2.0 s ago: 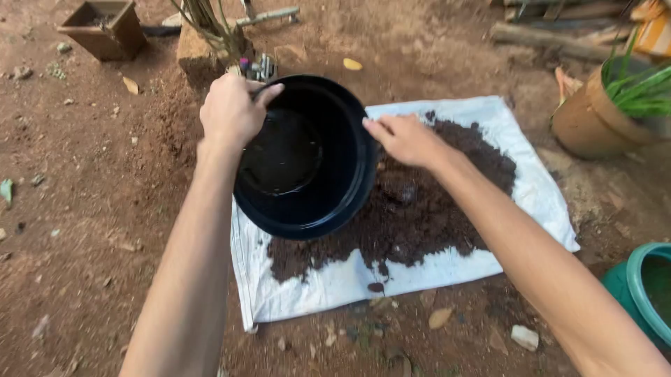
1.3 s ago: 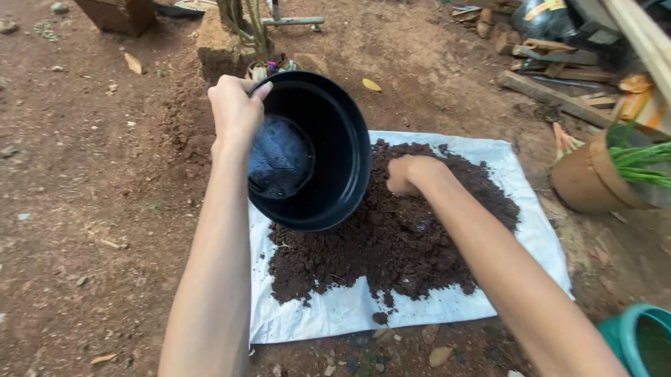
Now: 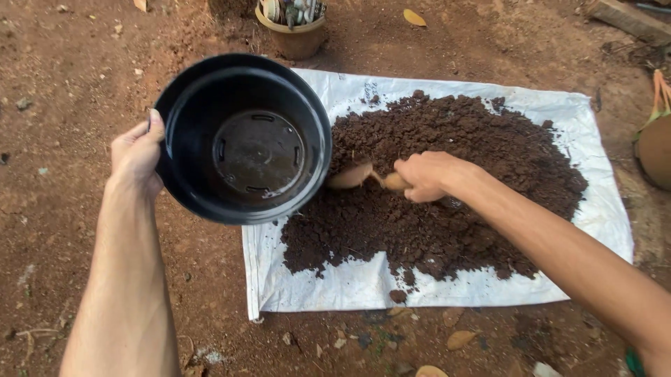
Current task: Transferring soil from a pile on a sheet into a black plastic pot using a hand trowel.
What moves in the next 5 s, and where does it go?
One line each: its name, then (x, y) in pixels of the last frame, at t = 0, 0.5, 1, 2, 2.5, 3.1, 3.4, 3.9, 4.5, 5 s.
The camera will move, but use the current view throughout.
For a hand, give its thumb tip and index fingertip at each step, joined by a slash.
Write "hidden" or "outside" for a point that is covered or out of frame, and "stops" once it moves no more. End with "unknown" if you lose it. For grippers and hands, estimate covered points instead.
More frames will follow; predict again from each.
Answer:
black plastic pot: (242, 139) (220, 141) (236, 149) (213, 145) (214, 161) (218, 163) (247, 168) (199, 164) (229, 171) (235, 166)
hand trowel with wooden handle: (369, 175) (325, 199) (390, 182) (383, 183) (318, 275) (334, 269) (317, 263) (335, 243) (379, 180) (351, 239)
left hand: (154, 110)/(171, 114) (127, 131)/(148, 133) (152, 126)/(168, 129) (130, 151)/(149, 154) (141, 162)/(149, 165) (143, 192)/(128, 188) (201, 213)/(198, 211) (174, 229)/(173, 214) (191, 226)/(194, 212) (202, 222)/(208, 213)
right hand: (407, 193)/(412, 187) (360, 195)/(327, 193) (428, 187)/(394, 175) (423, 191)/(392, 177) (342, 286)/(349, 275) (363, 286)/(362, 274) (326, 275)/(327, 267) (345, 248)/(357, 252) (386, 177)/(386, 199) (361, 246)/(368, 255)

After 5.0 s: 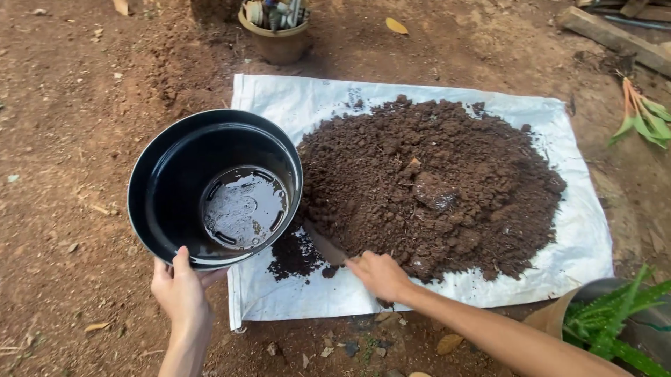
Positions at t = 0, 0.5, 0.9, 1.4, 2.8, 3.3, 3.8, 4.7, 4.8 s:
black plastic pot: (215, 188) (229, 188) (219, 185) (162, 178) (262, 211) (298, 204) (283, 211) (305, 215) (304, 212)
hand trowel with wooden handle: (338, 256) (394, 234) (398, 199) (288, 282) (465, 158) (473, 193) (496, 177) (472, 173) (491, 160)
left hand: (181, 249)/(188, 239) (192, 251)/(202, 242) (191, 251)/(200, 242) (157, 259)/(156, 246) (216, 252)/(201, 222) (251, 238)/(245, 216) (218, 227)/(238, 226) (236, 225)/(234, 206) (237, 227)/(233, 207)
right hand: (348, 263)/(356, 271) (394, 236)/(404, 257) (408, 199)/(399, 221) (303, 290)/(324, 300) (452, 194)/(462, 193) (443, 224)/(445, 224) (461, 213)/(455, 217) (469, 202)/(461, 212) (475, 200)/(468, 199)

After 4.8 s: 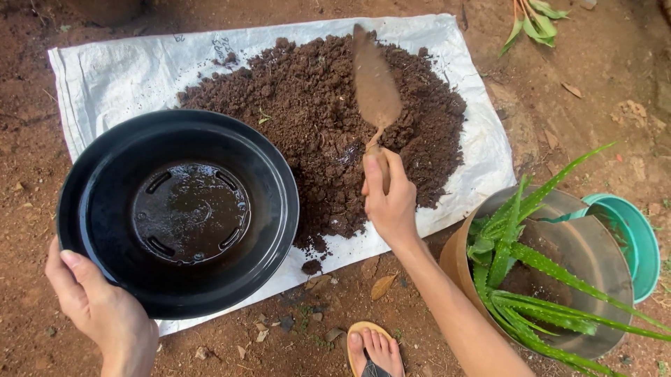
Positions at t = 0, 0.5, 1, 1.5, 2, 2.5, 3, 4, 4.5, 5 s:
black plastic pot: (177, 214) (176, 221) (176, 225) (184, 218) (147, 213) (136, 227) (164, 240) (167, 235) (171, 234) (170, 243)
hand trowel with wooden handle: (379, 115) (372, 128) (366, 135) (354, 147) (386, 121) (389, 140) (377, 129) (404, 126) (401, 132) (382, 154)
left hand: (69, 259)/(66, 232) (63, 269)/(61, 246) (74, 269)/(66, 251) (105, 237)/(34, 219) (286, 200)/(266, 155) (259, 177)/(245, 182) (285, 189)/(263, 197) (286, 185)/(270, 191) (291, 188)/(272, 196) (286, 194)/(267, 202)
right hand: (367, 162)/(365, 161) (361, 164)/(358, 176) (354, 176)/(360, 187) (348, 177)/(353, 195) (369, 162)/(371, 163) (367, 178)/(369, 183) (367, 168)/(368, 181) (386, 155)/(379, 176) (373, 162)/(366, 183) (373, 169)/(370, 182)

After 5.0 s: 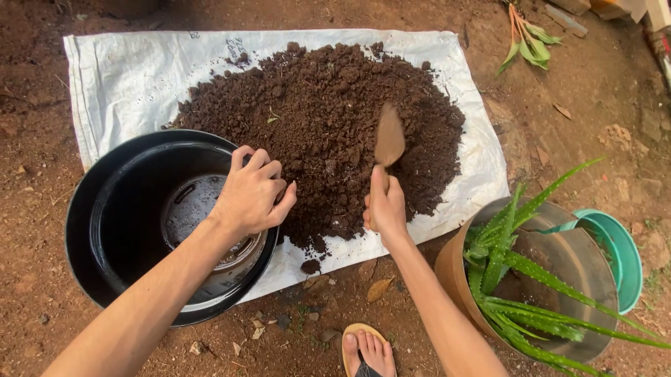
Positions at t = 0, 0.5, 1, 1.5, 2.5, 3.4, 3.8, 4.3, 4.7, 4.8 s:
black plastic pot: (172, 227) (170, 225) (163, 223) (135, 228) (130, 231) (136, 222) (137, 229) (138, 227) (134, 230) (132, 230)
hand trowel with wooden handle: (386, 155) (355, 163) (374, 128) (393, 124) (348, 134) (369, 111) (364, 117) (384, 128) (348, 147) (364, 136)
left hand: (291, 186)/(271, 194) (294, 193)/(274, 200) (263, 134)/(241, 158) (220, 124)/(199, 137) (269, 156)/(238, 185) (282, 212)/(234, 213) (280, 206)/(239, 209) (278, 209)/(245, 209) (269, 203)/(238, 207) (263, 198)/(235, 205)
right hand: (377, 169)/(371, 181) (361, 191)/(363, 190) (394, 143)/(402, 143) (412, 139)/(416, 131) (360, 150)/(363, 145) (387, 136)/(392, 128) (384, 132)/(398, 139) (396, 153)/(399, 147) (372, 164)/(373, 164) (384, 166)/(389, 163)

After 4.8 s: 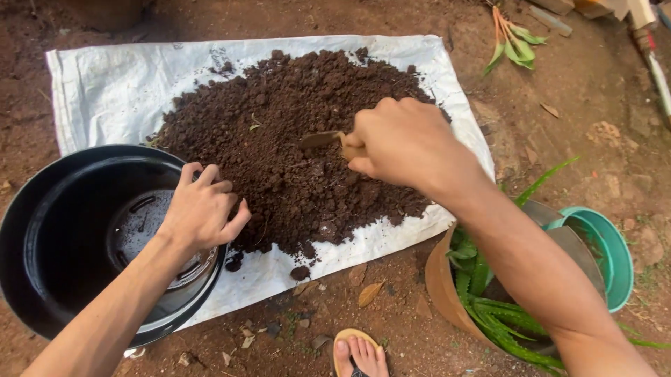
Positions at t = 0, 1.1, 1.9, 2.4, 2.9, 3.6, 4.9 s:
hand trowel with wooden handle: (335, 139) (336, 112) (291, 129) (287, 130) (276, 139) (260, 153) (290, 199)
left hand: (242, 206)/(217, 215) (252, 201)/(229, 207) (241, 198)/(216, 207) (240, 195)/(216, 205) (241, 198)/(215, 209) (238, 199)/(214, 210) (239, 203)/(212, 216)
right hand: (357, 167)/(362, 164) (360, 126)/(367, 124) (303, 148)/(306, 140) (302, 143)/(312, 145) (318, 178)/(324, 179) (283, 164)/(295, 162) (324, 201)/(334, 204)

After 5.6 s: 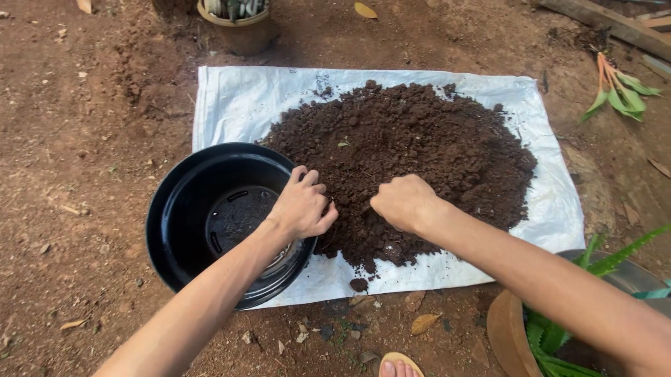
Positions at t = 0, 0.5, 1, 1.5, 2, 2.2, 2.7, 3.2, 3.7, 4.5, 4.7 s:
hand trowel with wooden handle: (368, 209) (347, 203) (370, 182) (390, 177) (381, 164) (385, 153) (381, 153) (380, 147) (391, 139) (383, 151) (386, 146)
right hand: (395, 204)/(400, 211) (367, 215)/(375, 214) (411, 187)/(411, 189) (428, 180)/(428, 187) (407, 179)/(408, 179) (407, 163)/(414, 161) (390, 170)/(402, 169) (390, 163)/(403, 161) (395, 160)/(411, 166) (401, 169)/(415, 170) (396, 167)/(413, 165)

